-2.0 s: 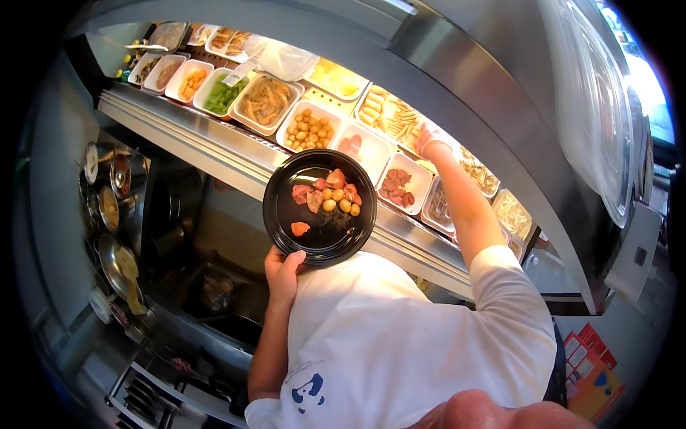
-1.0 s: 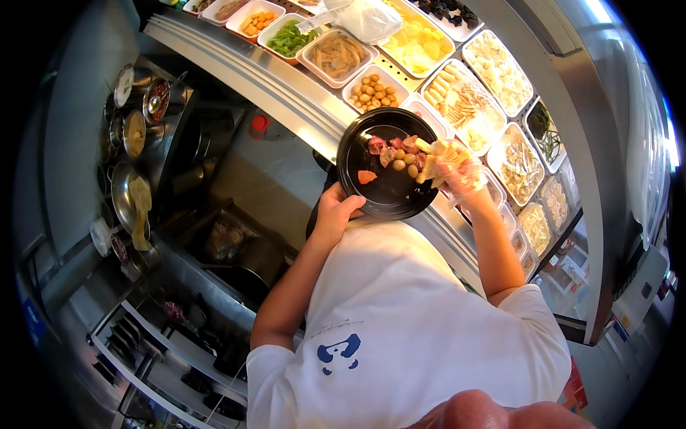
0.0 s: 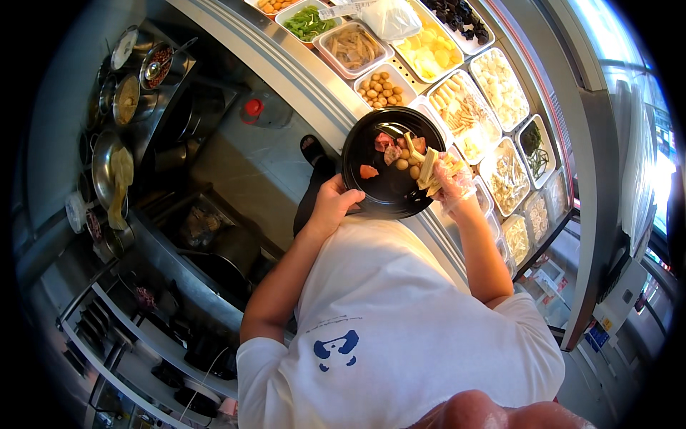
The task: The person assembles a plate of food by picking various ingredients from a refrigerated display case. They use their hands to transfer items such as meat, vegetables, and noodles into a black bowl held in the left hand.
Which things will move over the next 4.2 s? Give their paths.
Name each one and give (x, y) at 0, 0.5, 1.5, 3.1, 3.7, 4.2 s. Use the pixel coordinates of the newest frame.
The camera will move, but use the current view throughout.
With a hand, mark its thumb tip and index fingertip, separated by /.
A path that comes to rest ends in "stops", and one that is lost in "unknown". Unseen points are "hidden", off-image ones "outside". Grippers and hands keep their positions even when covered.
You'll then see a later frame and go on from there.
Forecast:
black plastic bowl: (393, 162) (394, 162) (395, 160) (394, 161) (393, 162) (360, 177)
handful of yellow tofu skin sticks: (430, 168) (427, 173) (425, 165) (418, 159) (412, 157) (380, 167)
left hand: (359, 194)/(363, 179) (361, 192)/(364, 181) (360, 191)/(366, 176) (359, 190)/(364, 177) (357, 190)/(362, 175) (334, 220)/(332, 199)
right hand: (437, 161)/(430, 159) (439, 172)/(420, 160) (442, 168)/(426, 152) (420, 180)/(420, 154) (435, 178)/(444, 153) (485, 136)/(489, 128)

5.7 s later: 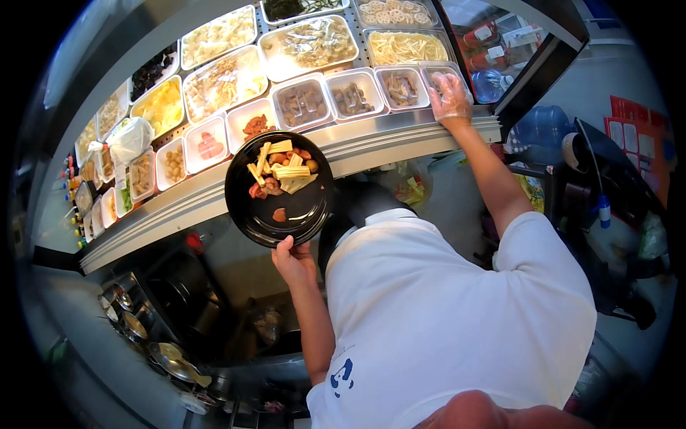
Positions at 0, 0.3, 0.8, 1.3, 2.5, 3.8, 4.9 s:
black plastic bowl: (279, 190) (289, 178) (283, 124) hidden (328, 63) (342, 57) (344, 42)
handful of yellow tofu skin sticks: (286, 169) (298, 157) (290, 100) hidden (330, 46) (339, 52) (347, 40)
bunch of white translucent noodles: hidden hidden hidden hidden hidden (372, 0) (369, 18)
left hand: (289, 238)/(283, 222) (293, 227)/(284, 210) (275, 175)/(269, 171) unknown
right hand: (430, 88)/(434, 75) (440, 90)/(445, 79) (426, 53)/(429, 44) outside outside outside (367, 11)/(363, 6)

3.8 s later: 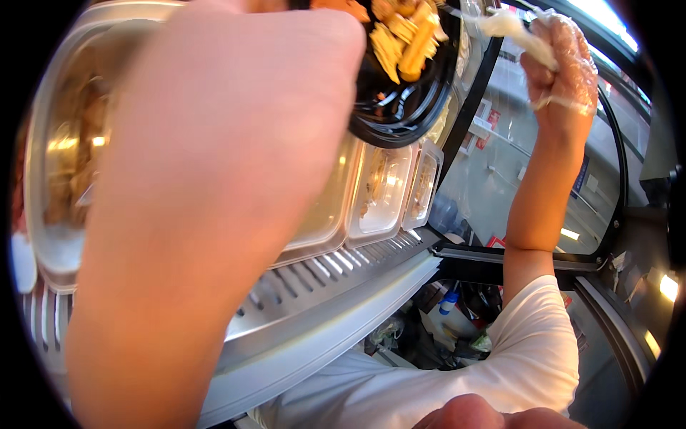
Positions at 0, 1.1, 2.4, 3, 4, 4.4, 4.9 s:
black plastic bowl: (397, 70) (449, 44) (441, 54) (305, 15) (379, 32) (497, 19) hidden
handful of yellow tofu skin sticks: (407, 45) (468, 51) (448, 55) (337, 1) (359, 27) (497, 9) hidden
bunch of white translucent noodles: (514, 32) (553, 97) (414, 13) outside outside (451, 4) outside
left hand: (327, 17)/(318, 30) (393, 24)/(369, 37) (367, 38)/(372, 40) (243, 23)/(254, 18) (307, 5)/(316, 23) outside outside
right hand: (565, 32)/(544, 16) (578, 100)/(581, 81) (560, 81)/(547, 49) (487, 14)/(487, 13) (506, 24)/(504, 14) (520, 62)/(534, 20) unknown

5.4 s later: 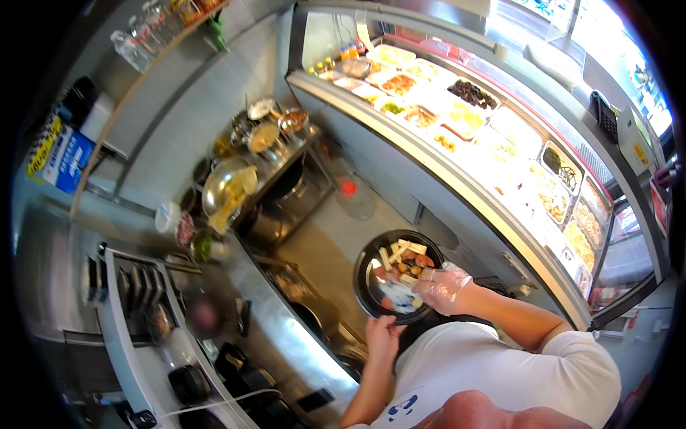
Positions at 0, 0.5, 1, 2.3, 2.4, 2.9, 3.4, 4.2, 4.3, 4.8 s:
black plastic bowl: (400, 277) (378, 241) (361, 210) (293, 161) (290, 158) (303, 155) (305, 156) (330, 152) (340, 143) (394, 114)
handful of yellow tofu skin sticks: (401, 258) (379, 223) (364, 196) (300, 148) (296, 145) (309, 140) (312, 145) (338, 144) (347, 135) (401, 106)
bunch of white translucent noodles: (399, 295) (378, 256) (362, 223) (290, 172) (288, 170) (301, 166) (301, 167) (325, 160) (335, 150) (389, 119)
left hand: (390, 318)/(385, 305) (375, 279)/(371, 273) (355, 241)/(352, 236) (278, 188)/(284, 182) (276, 185)/(281, 178) (287, 182)/(291, 176) (288, 183)/(291, 176) (313, 172)/(314, 166) (325, 163)/(324, 157) (378, 129)/(376, 125)
right hand: (427, 298)/(418, 292) (409, 244)/(389, 233) (380, 193)/(368, 185) (304, 168)/(303, 167) (302, 164)/(300, 163) (309, 149)/(307, 147) (313, 149)/(309, 141) (412, 114)/(418, 105) (441, 113)/(450, 107) (474, 112)/(487, 104)

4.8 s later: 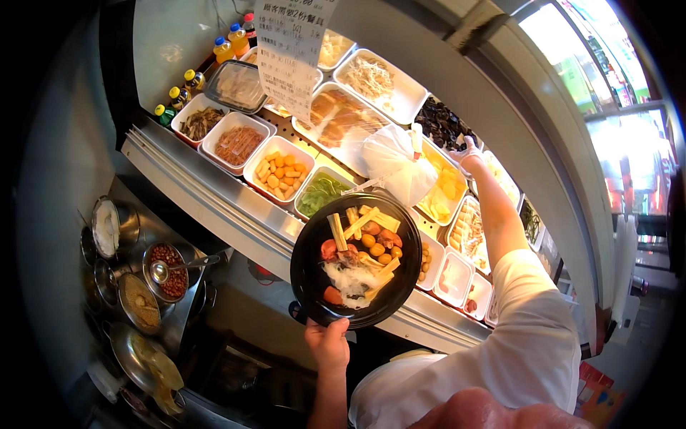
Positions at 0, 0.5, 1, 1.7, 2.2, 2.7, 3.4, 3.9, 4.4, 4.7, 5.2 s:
black plastic bowl: (356, 260) (357, 246) (360, 241) stops
handful of yellow tofu skin sticks: (367, 234) (363, 221) (367, 215) (364, 210) (364, 206) (366, 205) (368, 210) stops
bunch of white translucent noodles: (349, 279) (353, 265) (356, 261) (353, 261) (352, 253) (357, 257) (352, 258) (352, 263) (354, 262) (356, 262) (359, 272)
handful of black wood ear mushrooms: (459, 142) (448, 130) (467, 134) (397, 222) (375, 252) (361, 258) (357, 262) stops
small handful of black wood ear mushrooms: hidden hidden hidden hidden hidden hidden hidden (457, 130) (446, 130) (380, 226) (332, 257)
left hand: (341, 322)/(328, 300) (348, 308)/(337, 287) (352, 302)/(341, 283) (349, 290)/(337, 272) (351, 291)/(338, 270) (351, 291)/(339, 271) (346, 295)/(333, 270) (344, 298)/(332, 273) (348, 297)/(334, 273) stops
right hand: (447, 152)/(464, 136) (443, 138)/(447, 131) (469, 134)/(471, 132) (393, 228)/(390, 214) (389, 245)/(383, 231) (393, 239)/(380, 217) (465, 153)/(457, 144) (454, 150)/(465, 131) (449, 137)/(451, 131) (412, 214)/(409, 180) (386, 97)/(397, 77)

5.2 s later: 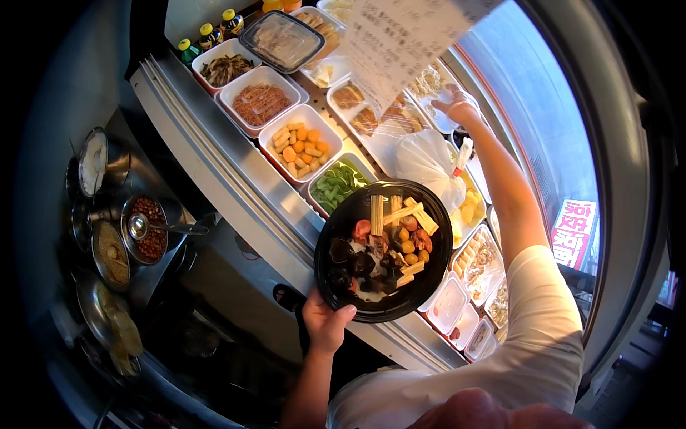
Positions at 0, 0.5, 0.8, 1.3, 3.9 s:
black plastic bowl: (383, 250) (387, 255) (388, 254) (386, 254) (389, 221)
handful of yellow tofu skin sticks: (401, 219) (405, 222) (406, 224) (404, 222) (398, 176)
bunch of white translucent noodles: (368, 281) (367, 280) (368, 280) (366, 279) (383, 266)
handful of black wood ear mushrooms: (370, 273) (372, 278) (373, 278) (372, 278) (385, 251)
small handful of black wood ear mushrooms: (342, 257) (347, 263) (347, 261) (345, 262) (348, 240)
bunch of pale enoki mushrooms: (429, 82) hidden hidden hidden (418, 213)
left hand: (351, 307)/(340, 277) (356, 312)/(345, 287) (356, 311)/(345, 287) (354, 311)/(344, 287) (362, 286)/(364, 258)
right hand: (434, 100)/(450, 84) (434, 88)/(445, 74) (460, 86)/(464, 79) (428, 108)/(432, 91) (472, 208)/(451, 197)

